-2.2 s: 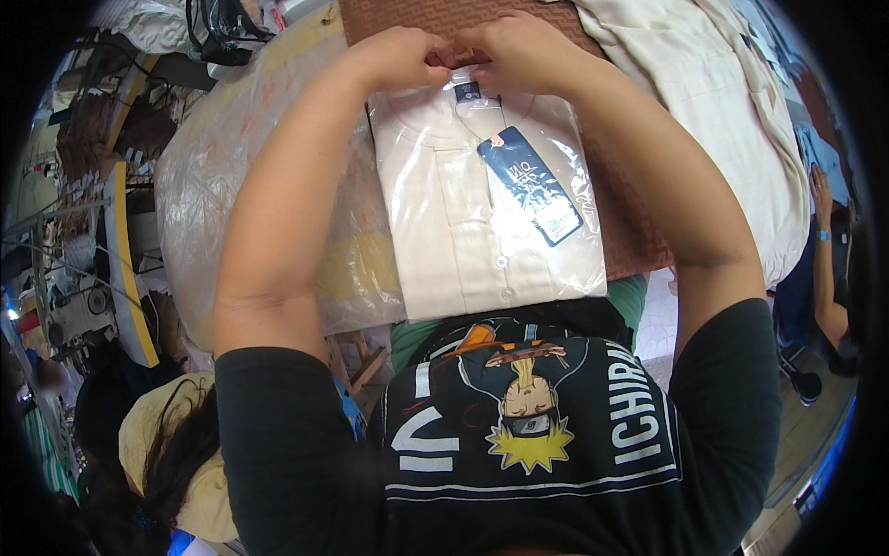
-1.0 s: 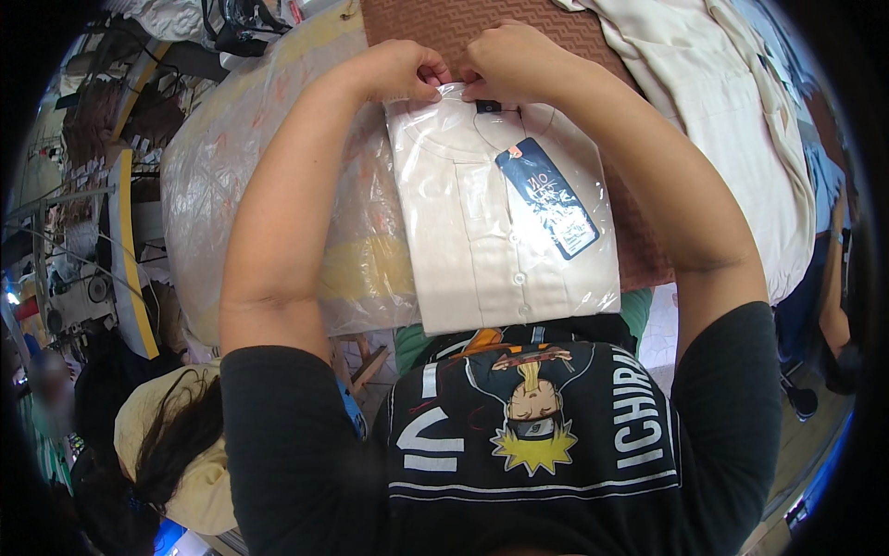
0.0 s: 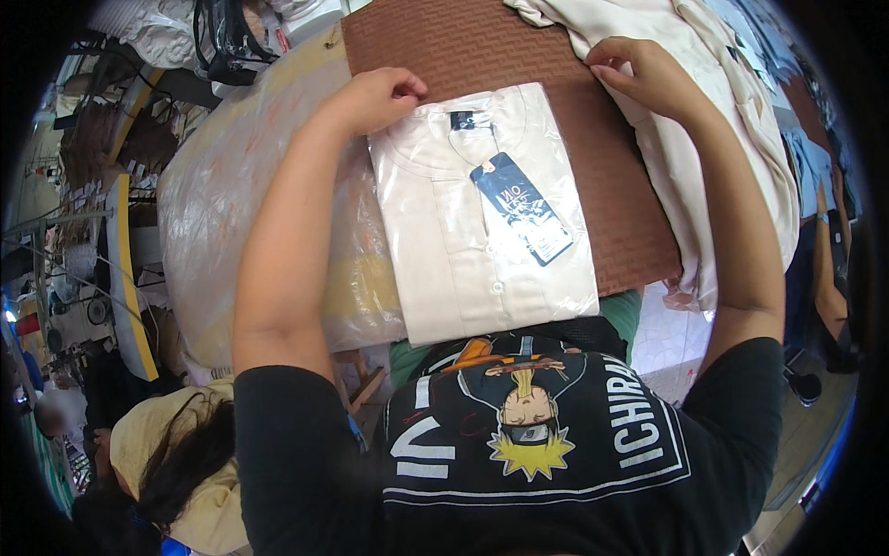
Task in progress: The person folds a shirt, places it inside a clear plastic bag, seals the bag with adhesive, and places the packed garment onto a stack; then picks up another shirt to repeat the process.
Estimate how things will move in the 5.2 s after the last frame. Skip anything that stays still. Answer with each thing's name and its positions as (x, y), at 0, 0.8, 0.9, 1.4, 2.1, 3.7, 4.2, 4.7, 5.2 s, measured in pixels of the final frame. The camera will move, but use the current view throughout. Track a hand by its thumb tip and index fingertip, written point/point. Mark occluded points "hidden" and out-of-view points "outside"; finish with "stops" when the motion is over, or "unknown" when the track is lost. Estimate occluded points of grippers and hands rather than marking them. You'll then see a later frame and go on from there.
left hand: (422, 105)/(421, 95) (467, 112)/(464, 95) (465, 109)/(463, 94) (467, 111)/(461, 99) (471, 115)/(467, 100) (438, 105)/(438, 95) (423, 115)/(424, 108) stops
right hand: (594, 73)/(590, 64) (502, 99)/(490, 89) (502, 98)/(492, 89) (499, 106)/(490, 93) (499, 104)/(497, 95) (502, 100)/(495, 90) (464, 111)/(458, 99) (457, 112)/(453, 101) (465, 113)/(458, 96)

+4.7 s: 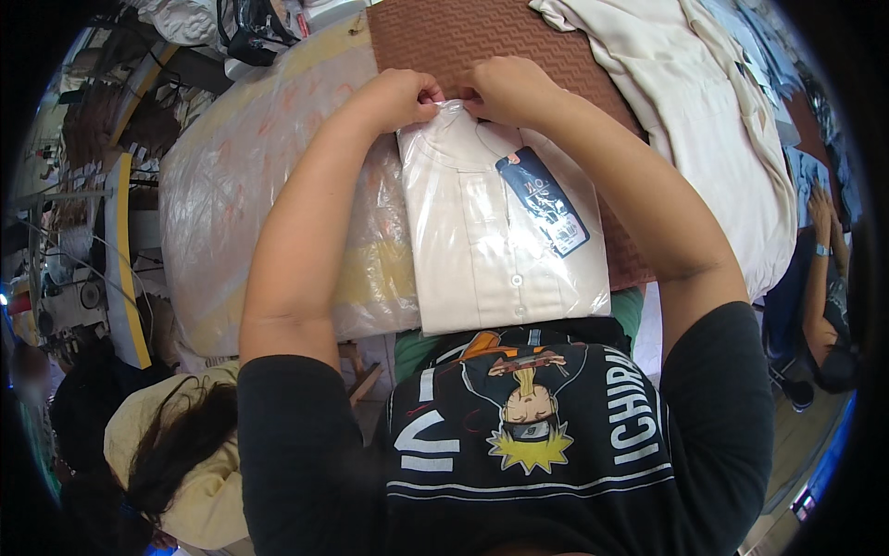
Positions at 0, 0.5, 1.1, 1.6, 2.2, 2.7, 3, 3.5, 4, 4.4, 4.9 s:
left hand: (435, 112)/(433, 102) (437, 110)/(440, 98) (430, 104)/(429, 99) (427, 115)/(426, 101) (434, 109)/(435, 99) (452, 118)/(450, 102) (447, 113)/(453, 98) (446, 109)/(450, 97) (448, 111)/(448, 105) (423, 100)/(404, 83) (438, 122)/(426, 104)
right hand: (477, 107)/(472, 96) (485, 108)/(478, 91) (481, 108)/(474, 95) (462, 109)/(453, 96) (470, 110)/(461, 95) (475, 109)/(471, 96) (483, 112)/(478, 99) (485, 109)/(478, 93) (479, 114)/(481, 102) (467, 116)/(465, 99) (480, 118)/(476, 103)

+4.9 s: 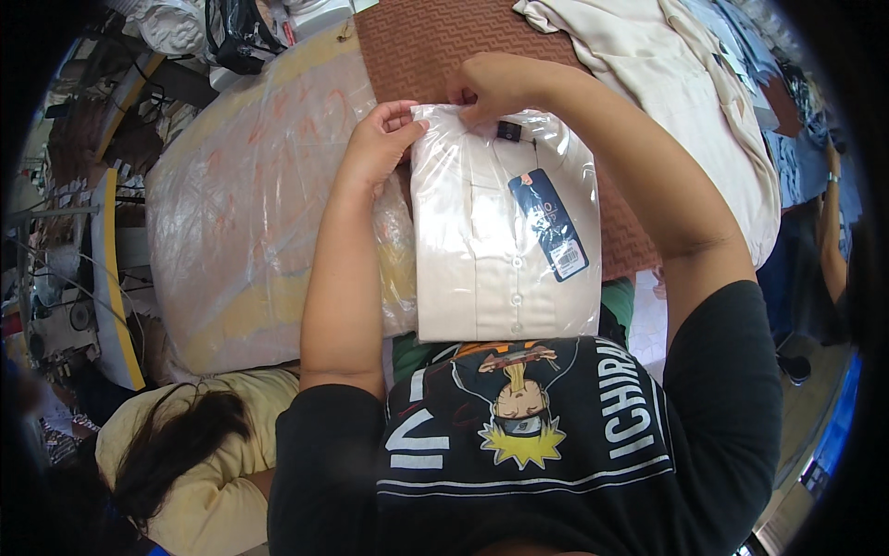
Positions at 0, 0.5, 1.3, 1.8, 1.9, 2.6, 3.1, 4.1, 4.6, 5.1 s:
folded cream shirt in clear plastic bag: (507, 222) (507, 223) (494, 234) (493, 234) (493, 233) (493, 228) (503, 216) (501, 211) (571, 236) (573, 312)
left hand: (430, 124)/(417, 108) (417, 105)/(410, 87) (498, 126)/(495, 110) (500, 121)/(496, 105) (497, 120)/(494, 105) (516, 96)/(507, 88) (454, 99)/(447, 83) (394, 163)/(375, 157) (434, 133)/(406, 73) (466, 144)/(435, 48)
right hand: (471, 120)/(465, 106) (500, 57)/(493, 47) (525, 123)/(524, 112) (530, 119)/(523, 107) (527, 117)/(520, 104) (549, 115)/(546, 102) (543, 102)/(541, 84) (598, 159)/(601, 142) (684, 142)/(661, 103) (715, 159)/(698, 114)

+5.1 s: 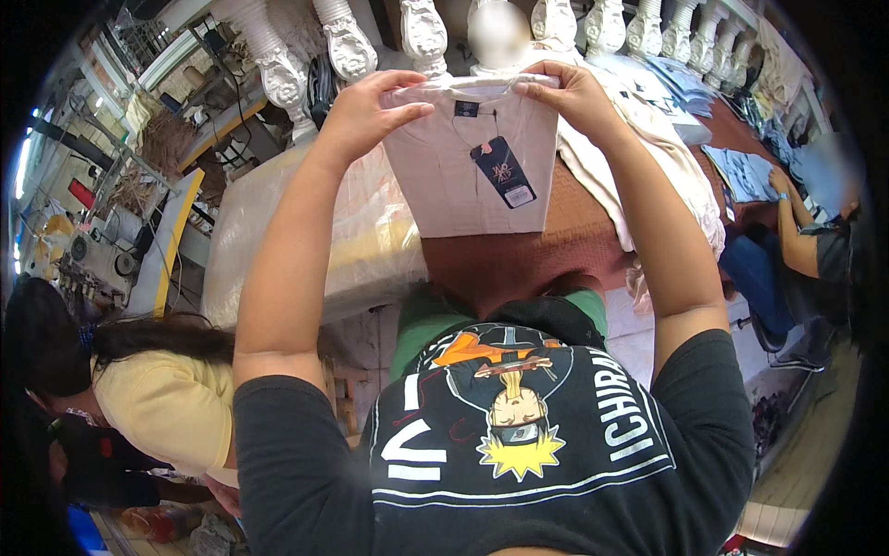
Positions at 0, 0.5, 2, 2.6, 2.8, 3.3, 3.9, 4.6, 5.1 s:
folded cream shirt in clear plastic bag: (472, 167) (474, 169) (471, 159) (468, 160) (471, 160) (471, 159) (469, 158) (440, 171) (446, 217)
left hand: (419, 105)/(411, 82) (438, 97)/(433, 83) (454, 94)/(450, 80) (453, 97)/(447, 83) (460, 98)/(454, 82) (455, 98)/(450, 81) (449, 94)/(447, 81) (458, 101)/(457, 100) (493, 166)/(497, 164)
right hand: (515, 88)/(515, 83) (522, 81)/(524, 80) (506, 91)/(509, 87) (507, 91)/(499, 81) (511, 92)/(505, 83) (491, 98)/(495, 82) (485, 93)/(486, 87) (502, 130)/(501, 132) (517, 176)/(524, 175)

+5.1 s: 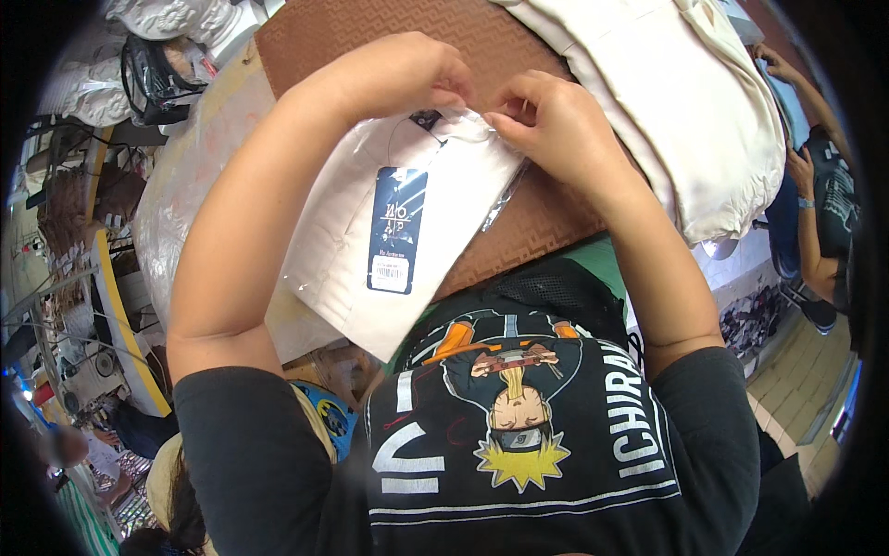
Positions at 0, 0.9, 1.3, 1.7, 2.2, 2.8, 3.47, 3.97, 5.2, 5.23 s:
folded cream shirt in clear plastic bag: (389, 220) (391, 220) (392, 219) (392, 219) (390, 213) (379, 207) (394, 192) (396, 174) stops
left hand: (448, 100)/(456, 90) (452, 127)/(459, 111) (456, 125)/(464, 109) (468, 126)/(469, 113) (442, 67)/(438, 58) (405, 182)/(356, 138) (290, 227)/(264, 217) (282, 158)/(237, 149) (336, 140)/(281, 132) (341, 144)/(283, 136)
right hand: (498, 120)/(508, 107) (495, 140)/(500, 123) (498, 141)/(504, 124) (500, 147)/(509, 133) (504, 144)/(512, 130) (434, 161)/(430, 100) (459, 87)/(463, 87) (436, 50)/(442, 8) (407, 90)/(415, 36) (402, 103)/(410, 45)

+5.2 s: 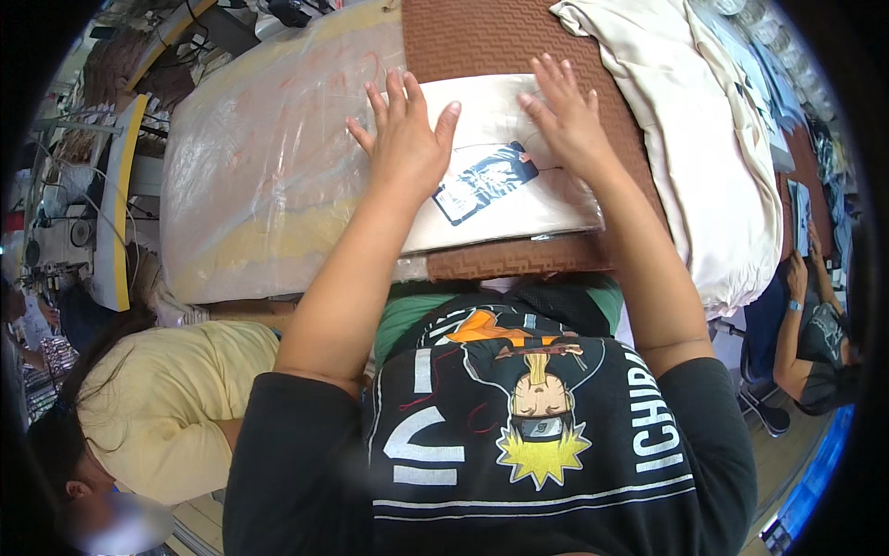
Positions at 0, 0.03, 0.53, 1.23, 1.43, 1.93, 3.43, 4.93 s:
folded cream shirt in clear plastic bag: (483, 161) (482, 162) (476, 166) (494, 174) (494, 174) (494, 174) (494, 174) (502, 175)
left hand: (453, 113)/(399, 84) (454, 119)/(399, 88) (457, 136)/(403, 104) (544, 275)/(558, 183) (533, 277)/(553, 195) (499, 270)/(534, 211) (534, 215)/(534, 199) (581, 161)/(589, 151)
right hand: (524, 104)/(542, 67) (515, 112)/(535, 71) (505, 130)/(527, 84) (549, 180)/(560, 143) (557, 187)/(571, 156) (562, 196)/(579, 180) (554, 248)/(548, 232) (630, 199)/(628, 187)

